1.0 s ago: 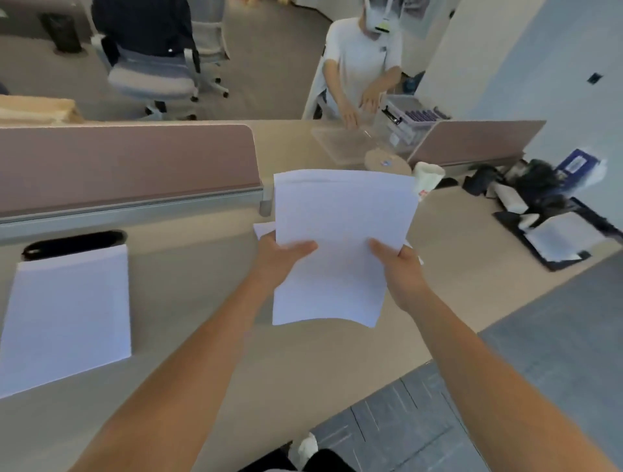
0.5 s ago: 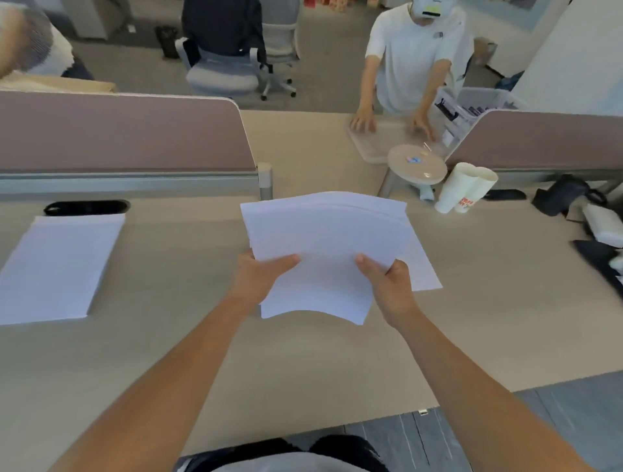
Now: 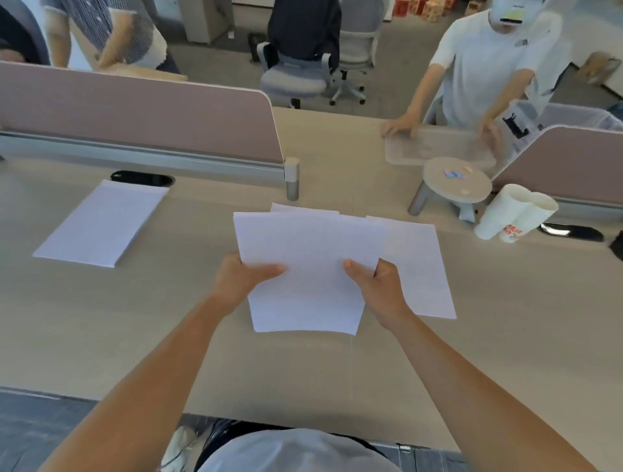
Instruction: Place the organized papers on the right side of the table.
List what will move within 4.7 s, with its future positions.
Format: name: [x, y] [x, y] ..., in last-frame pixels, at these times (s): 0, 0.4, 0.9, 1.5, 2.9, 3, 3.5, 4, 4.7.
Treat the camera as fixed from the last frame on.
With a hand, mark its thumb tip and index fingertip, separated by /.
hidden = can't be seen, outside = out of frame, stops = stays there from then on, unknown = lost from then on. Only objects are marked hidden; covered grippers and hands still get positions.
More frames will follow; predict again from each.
stack of white paper: [309, 271] [312, 280] [319, 282] [318, 282] [316, 236] [325, 225] [439, 242] outside [589, 290]
left hand: [285, 270]/[276, 259] [291, 274]/[283, 260] [297, 276]/[291, 258] [294, 282]/[289, 259] [283, 263]/[281, 248] [289, 252]/[289, 241] [405, 250]/[400, 243] [587, 264]/[580, 256] [551, 309]/[552, 302]
right hand: [344, 263]/[343, 260] [340, 273]/[341, 268] [344, 267]/[348, 261] [344, 282]/[348, 272] [337, 262]/[341, 259] [345, 258]/[350, 251] [502, 249]/[490, 252] outside [602, 315]/[615, 309]

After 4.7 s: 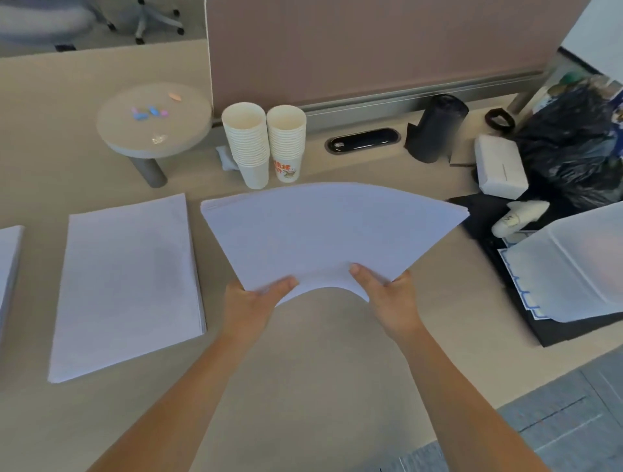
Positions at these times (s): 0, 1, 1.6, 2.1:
stack of white paper: [329, 238] [343, 226] [403, 221] [390, 214]
left hand: [297, 281]/[290, 275] [305, 247]/[295, 242] [386, 214]/[377, 218] [373, 201]/[363, 208]
right hand: [350, 267]/[355, 258] [398, 193]/[400, 191] [430, 164]/[429, 188] [408, 165]/[407, 181]

